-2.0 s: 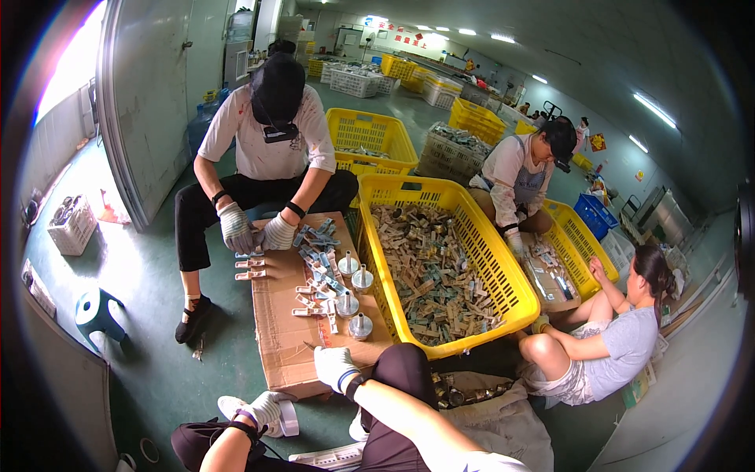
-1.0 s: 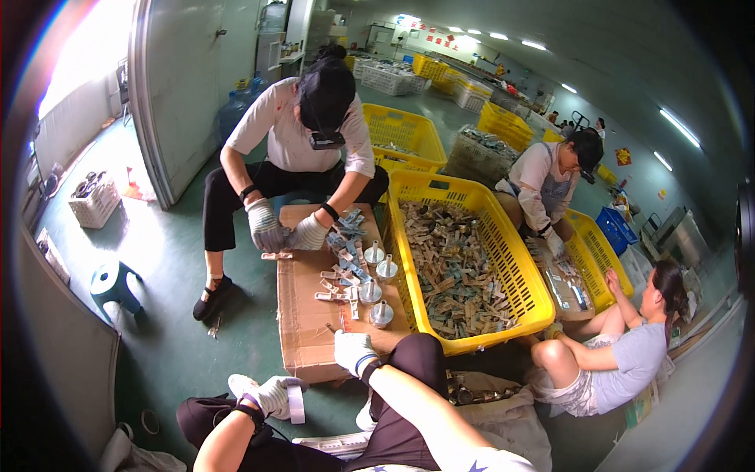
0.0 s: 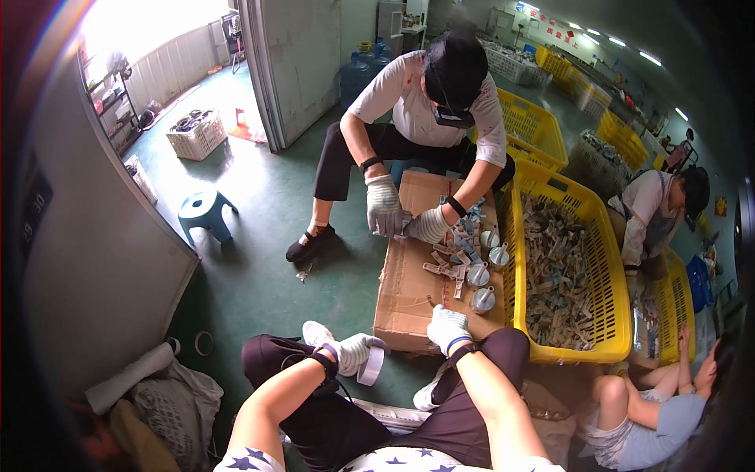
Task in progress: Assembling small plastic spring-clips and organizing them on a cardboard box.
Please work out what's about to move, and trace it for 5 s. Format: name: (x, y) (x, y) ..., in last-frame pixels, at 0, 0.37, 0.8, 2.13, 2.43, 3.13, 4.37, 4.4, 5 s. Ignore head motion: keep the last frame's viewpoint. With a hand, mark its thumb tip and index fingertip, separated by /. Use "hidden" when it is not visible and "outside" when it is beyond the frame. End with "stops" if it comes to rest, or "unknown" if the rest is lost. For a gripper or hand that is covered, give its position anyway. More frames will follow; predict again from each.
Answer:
roll of tape: (372, 365) (370, 364) (370, 365) (374, 362) (375, 361) (375, 364) (375, 377) (375, 376) (388, 329)
flat metal knife: (432, 303) (431, 303) (432, 307) (433, 304) (432, 305) (407, 318) (409, 319) (418, 314) (451, 307)
left hand: (379, 360)/(390, 355) (380, 354)/(388, 351) (384, 351)/(386, 352) (386, 355)/(390, 350) (386, 352)/(390, 349) (387, 355)/(391, 351) (377, 368)/(392, 364) (374, 368)/(390, 363) (382, 305)/(394, 298)
right hand: (439, 321)/(443, 316) (438, 321)/(441, 316) (438, 321)/(441, 316) (439, 320)/(442, 316) (439, 320)/(442, 315) (424, 326)/(423, 320) (421, 325)/(426, 324) (428, 321)/(432, 318) (389, 324)/(378, 323)

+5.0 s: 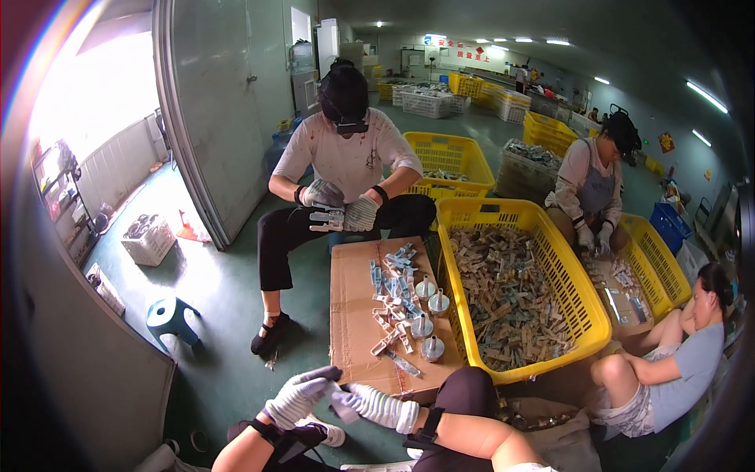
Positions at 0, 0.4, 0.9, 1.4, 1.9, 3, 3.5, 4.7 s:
roll of tape: (339, 401) (337, 369) (343, 389) (358, 376) (353, 372) (347, 426) stops
left hand: (325, 382)/(337, 373) (333, 343)/(339, 335) (330, 280)/(311, 270) (344, 275)/(320, 271) (339, 262)/(328, 272) (356, 407)/(357, 416) (354, 417)/(362, 405) (347, 419)/(357, 409)
right hand: (337, 398)/(330, 398) (338, 373)/(328, 374) (344, 393)/(333, 385) (354, 399)/(343, 389) (347, 397)/(331, 392) (345, 425)/(341, 429) (345, 422)/(340, 422) (396, 383)/(403, 385)

